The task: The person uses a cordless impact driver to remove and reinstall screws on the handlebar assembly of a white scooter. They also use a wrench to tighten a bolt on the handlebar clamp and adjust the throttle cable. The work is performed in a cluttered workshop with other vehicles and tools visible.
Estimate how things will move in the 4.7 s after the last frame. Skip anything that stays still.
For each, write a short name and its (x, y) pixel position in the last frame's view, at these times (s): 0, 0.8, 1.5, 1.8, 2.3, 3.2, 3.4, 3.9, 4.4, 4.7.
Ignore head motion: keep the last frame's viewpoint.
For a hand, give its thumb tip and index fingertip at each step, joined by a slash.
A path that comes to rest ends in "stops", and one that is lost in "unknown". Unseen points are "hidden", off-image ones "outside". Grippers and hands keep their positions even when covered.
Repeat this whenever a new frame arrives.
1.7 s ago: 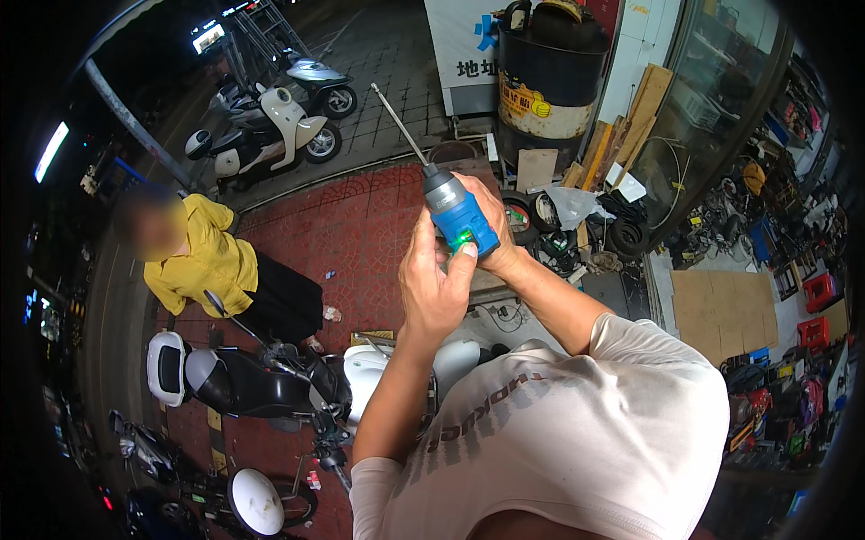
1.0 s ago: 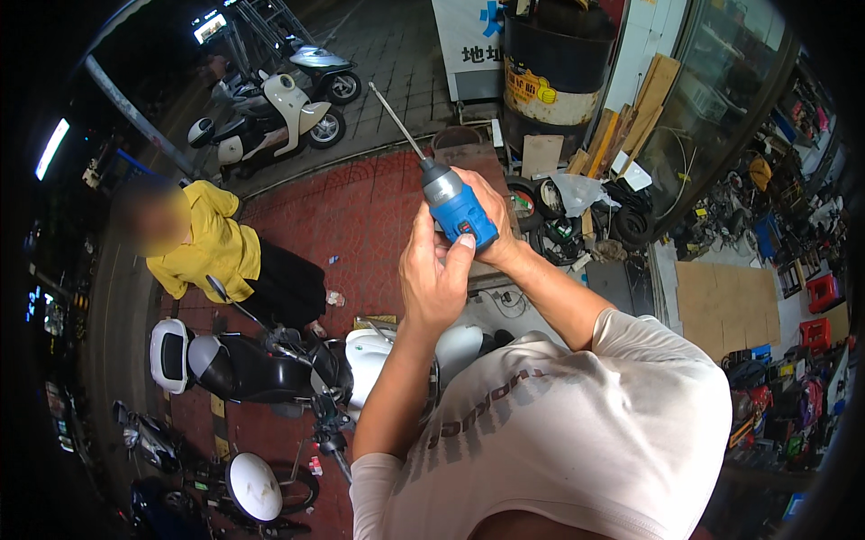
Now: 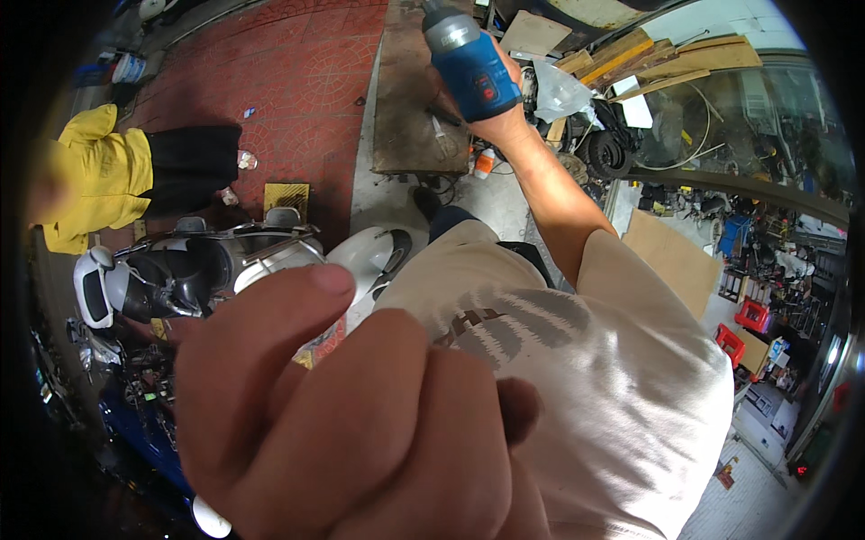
blue cordless impact driver: (469, 67) (485, 18) (443, 38) (417, 57) (409, 149) (421, 152) stops
scooter handlebar with brake lever and mirror: (233, 406) (233, 406) (236, 407) (244, 421) (251, 450) (264, 466) (259, 446) (242, 418) (230, 402) (224, 394)
left hand: (500, 383)/(479, 416) (611, 324)/(651, 331) (254, 432)/(246, 445) (268, 443)/(268, 464) (268, 455)/(288, 460) (290, 476)/(302, 476) (278, 459)/(299, 457) (245, 446)/(249, 450) (213, 402)/(235, 393) (210, 397)/(232, 393)
right hand: (434, 71)/(445, 42) (450, 41)/(450, 17) (419, 51)/(424, 16) (407, 77)/(404, 51) (431, 161)/(426, 136) (404, 144)/(406, 139) (398, 141)/(400, 134) (326, 252)/(321, 250) (267, 390)/(263, 390) (249, 389)/(245, 391)

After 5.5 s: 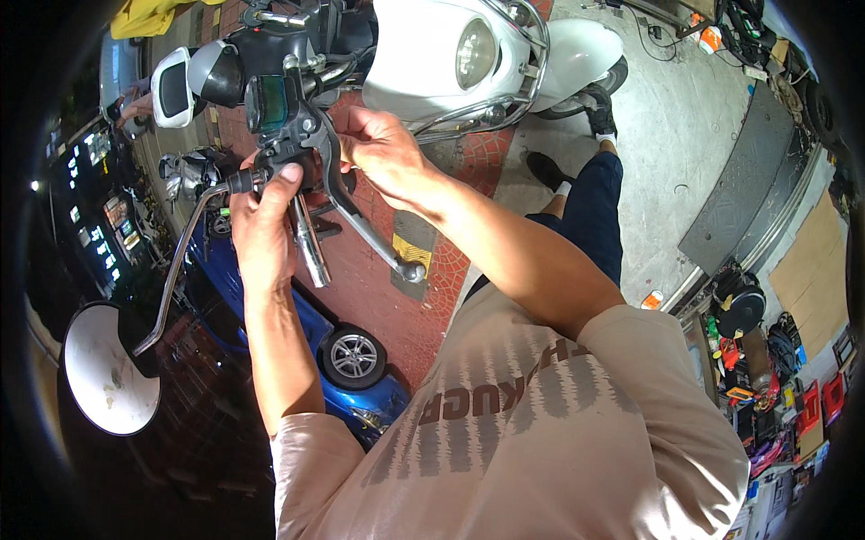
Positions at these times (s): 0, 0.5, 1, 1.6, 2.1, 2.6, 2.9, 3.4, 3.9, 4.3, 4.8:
scooter handlebar with brake lever and mirror: (289, 148) (289, 150) (295, 147) (315, 130) (297, 142) (304, 127) (308, 125) (304, 131) stops
left hand: (296, 167)/(290, 142) (297, 163)/(277, 150) (307, 165)/(285, 153) (334, 164)/(320, 154) (327, 167)/(322, 160) (336, 157)/(311, 130) (335, 157)/(303, 139) (336, 155)/(301, 154) (334, 157)/(301, 158) (336, 159)/(304, 162) (336, 157)/(310, 151)
right hand: (318, 139)/(320, 141) (320, 138)/(317, 140) (330, 142)/(317, 137) (353, 139)/(341, 119) (369, 126)/(360, 116) (361, 111)/(344, 101) (357, 114)/(332, 113) (345, 133)/(329, 121) stops

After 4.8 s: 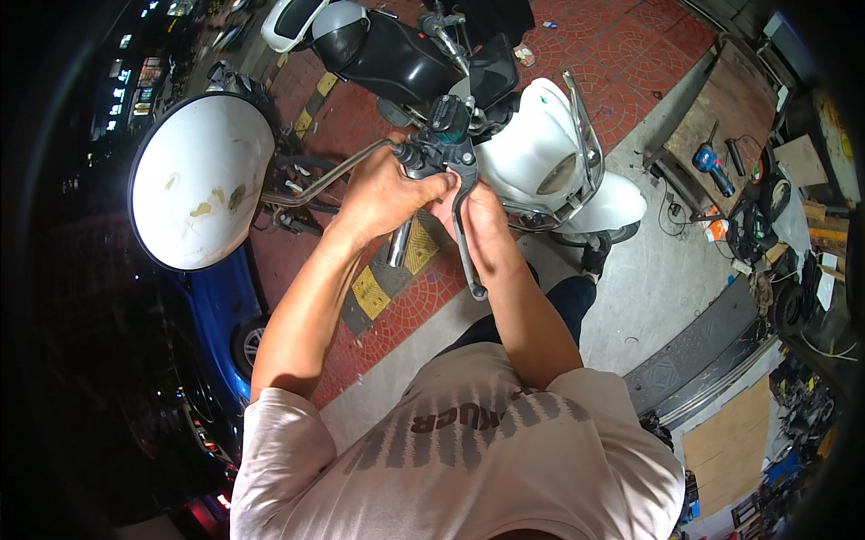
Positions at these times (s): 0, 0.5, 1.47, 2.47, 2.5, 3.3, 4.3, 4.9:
blue cordless impact driver: (710, 165) (710, 165) (714, 175) (662, 222) (630, 225) (580, 281) (601, 252) (599, 240)
scooter handlebar with brake lever and mirror: (438, 150) (430, 154) (424, 179) (449, 156) (446, 161) (452, 152) stops
left hand: (453, 182)/(430, 163) (441, 184)/(424, 163) (471, 186)/(392, 161) (432, 102)/(437, 122) (449, 99)/(446, 124) (492, 96)/(487, 120) (487, 105)/(486, 119) (488, 108)/(487, 121)
right hand: (452, 168)/(444, 152) (439, 165)/(415, 158) (719, 187)/(729, 176) (602, 243)/(599, 209) (577, 246)/(573, 213) (518, 274)/(548, 227) (570, 271)/(568, 250) (572, 263)/(569, 238)

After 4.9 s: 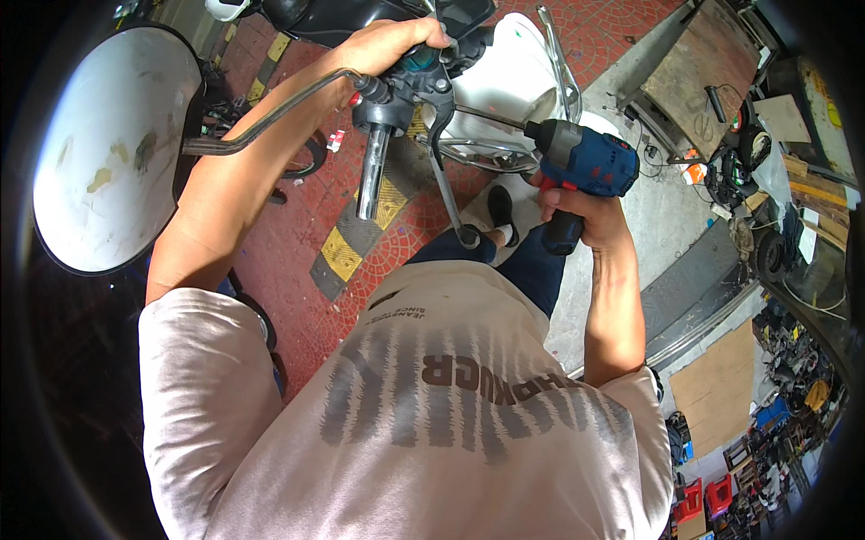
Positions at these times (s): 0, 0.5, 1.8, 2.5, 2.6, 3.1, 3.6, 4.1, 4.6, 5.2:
blue cordless impact driver: (584, 163) (584, 159) (573, 175) (574, 173) (575, 173) (579, 165) (577, 164) (578, 165) (580, 168) (586, 182)
right hand: (550, 196)/(543, 171) (549, 190)/(547, 170) (531, 202)/(532, 185) (532, 203)/(533, 184) (534, 202)/(535, 183) (539, 198)/(541, 173) (537, 196)/(537, 173) (537, 191)/(537, 170) (537, 191)/(537, 161) (535, 205)/(541, 182)

